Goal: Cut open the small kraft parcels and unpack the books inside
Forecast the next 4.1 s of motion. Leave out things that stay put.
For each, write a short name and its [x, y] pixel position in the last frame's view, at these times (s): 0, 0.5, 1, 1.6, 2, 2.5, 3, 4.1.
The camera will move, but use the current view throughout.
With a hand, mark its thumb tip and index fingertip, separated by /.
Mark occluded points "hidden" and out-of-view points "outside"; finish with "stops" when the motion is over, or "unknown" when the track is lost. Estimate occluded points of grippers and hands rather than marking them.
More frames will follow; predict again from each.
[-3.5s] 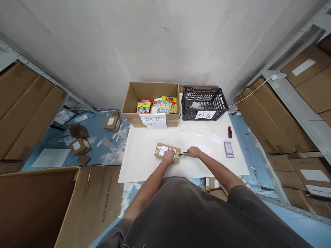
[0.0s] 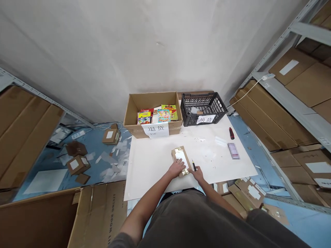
small kraft cardboard parcel: [181, 161] [166, 161] stops
black and yellow utility knife: [194, 167] [181, 152] [183, 164] [184, 162] [185, 167] [183, 162] [186, 166] [184, 171]
left hand: [180, 172]/[185, 167] [174, 173]/[175, 163] [174, 173]/[175, 160] [174, 174]/[176, 161] [174, 175]/[176, 162] [174, 175]/[176, 162] [175, 174]/[176, 161] [175, 161]/[173, 154]
right hand: [188, 167]/[194, 167] [179, 157]/[183, 154] [183, 165]/[186, 165] [183, 165]/[188, 165] [183, 167]/[189, 170] [179, 165]/[186, 163] [184, 165]/[189, 170] [184, 174]/[184, 167]

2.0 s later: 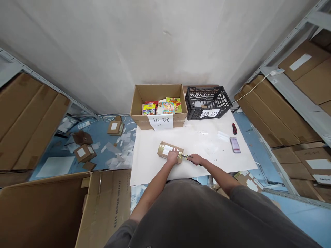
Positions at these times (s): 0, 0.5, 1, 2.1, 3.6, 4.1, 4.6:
small kraft cardboard parcel: [171, 152] [171, 152] [170, 152] [170, 152] [182, 156] [178, 152] [174, 147]
left hand: [177, 164]/[179, 153] [177, 164]/[179, 153] [178, 164]/[179, 152] [179, 152]/[176, 146] [183, 160]/[175, 151] [175, 157]/[174, 154] unknown
right hand: [186, 158]/[191, 161] [182, 156]/[189, 154] [186, 156]/[191, 161] [186, 164]/[187, 158] [188, 159]/[187, 159] [186, 155]/[186, 154] [181, 152]/[180, 150]

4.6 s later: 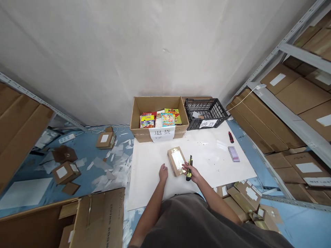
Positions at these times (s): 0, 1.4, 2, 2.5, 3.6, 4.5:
small kraft cardboard parcel: [177, 161] [177, 161] [181, 161] [184, 163] [184, 167] [184, 168]
black and yellow utility knife: [189, 169] [184, 170] [201, 176] [200, 163] [201, 167] [200, 166]
right hand: [186, 165]/[184, 163] [178, 172]/[180, 164] [198, 178]/[199, 169] [193, 166]/[200, 159] [202, 167]/[199, 167] [199, 167]/[202, 168]

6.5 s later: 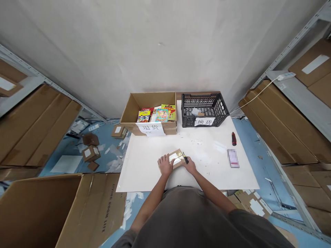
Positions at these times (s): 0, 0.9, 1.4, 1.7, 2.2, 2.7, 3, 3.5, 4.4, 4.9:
small kraft cardboard parcel: [172, 161] [171, 161] [170, 163] [170, 163] [170, 163] [170, 163] [170, 164] [170, 164] [164, 163] [161, 162]
black and yellow utility knife: [186, 160] [187, 156] [186, 166] [188, 167] [191, 169] [187, 171] [186, 170] [196, 171] [198, 168] [198, 168]
left hand: [172, 159]/[168, 154] [178, 173]/[177, 165] [177, 174]/[176, 161] [177, 174]/[175, 162] [176, 168]/[175, 158] [175, 163]/[174, 155] [176, 163]/[174, 155] [175, 163]/[173, 155] [163, 167]/[163, 159] [153, 164]/[155, 155]
right hand: [182, 162]/[186, 157] [181, 160]/[187, 156] [186, 166]/[187, 169] unknown

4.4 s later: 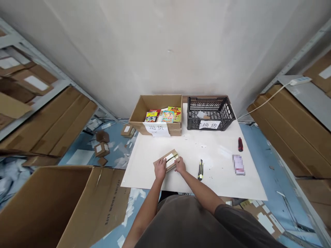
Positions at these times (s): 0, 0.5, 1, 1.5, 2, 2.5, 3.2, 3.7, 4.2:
small kraft cardboard parcel: [167, 163] [165, 161] [166, 163] [154, 161] [154, 162] [155, 160] [152, 160] [151, 158] [142, 158]
white foam wrapping sheet: hidden hidden [149, 160] [149, 160] [149, 160] [149, 160] [149, 162] [143, 159] [164, 161]
left hand: [166, 166]/[166, 158] [156, 162]/[159, 154] [160, 167]/[161, 160] [150, 169]/[151, 163] [151, 176]/[151, 163] [151, 174]/[149, 173] [149, 174]/[146, 174] [147, 172]/[145, 173] [138, 171]/[136, 163]
right hand: [175, 160]/[178, 157] [163, 163]/[173, 154] [171, 164]/[172, 164] [159, 160]/[163, 160] [157, 162]/[156, 161] [154, 152]/[154, 145] [151, 164]/[151, 154] [151, 158]/[152, 155] [173, 160]/[173, 155]

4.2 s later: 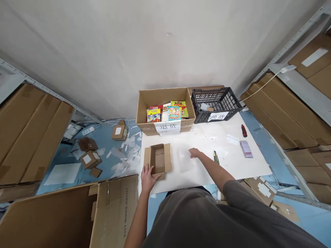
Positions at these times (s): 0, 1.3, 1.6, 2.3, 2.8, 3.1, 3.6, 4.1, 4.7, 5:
white foam wrapping sheet: [185, 159] [203, 154] [198, 163] stops
small pink book: hidden [190, 154] [190, 154] [190, 155] [191, 152] [190, 141] [191, 135] [192, 141] [187, 140] [186, 137]
left hand: [158, 174]/[154, 167] [189, 161]/[189, 161] unknown
right hand: [190, 156]/[188, 151] [217, 163]/[214, 163] [215, 159]/[212, 161] [194, 159]/[195, 154] [196, 155]/[195, 150] [199, 149]/[196, 139] [196, 152]/[193, 142] [202, 146]/[198, 137] [197, 145]/[196, 135] [195, 143]/[193, 135]

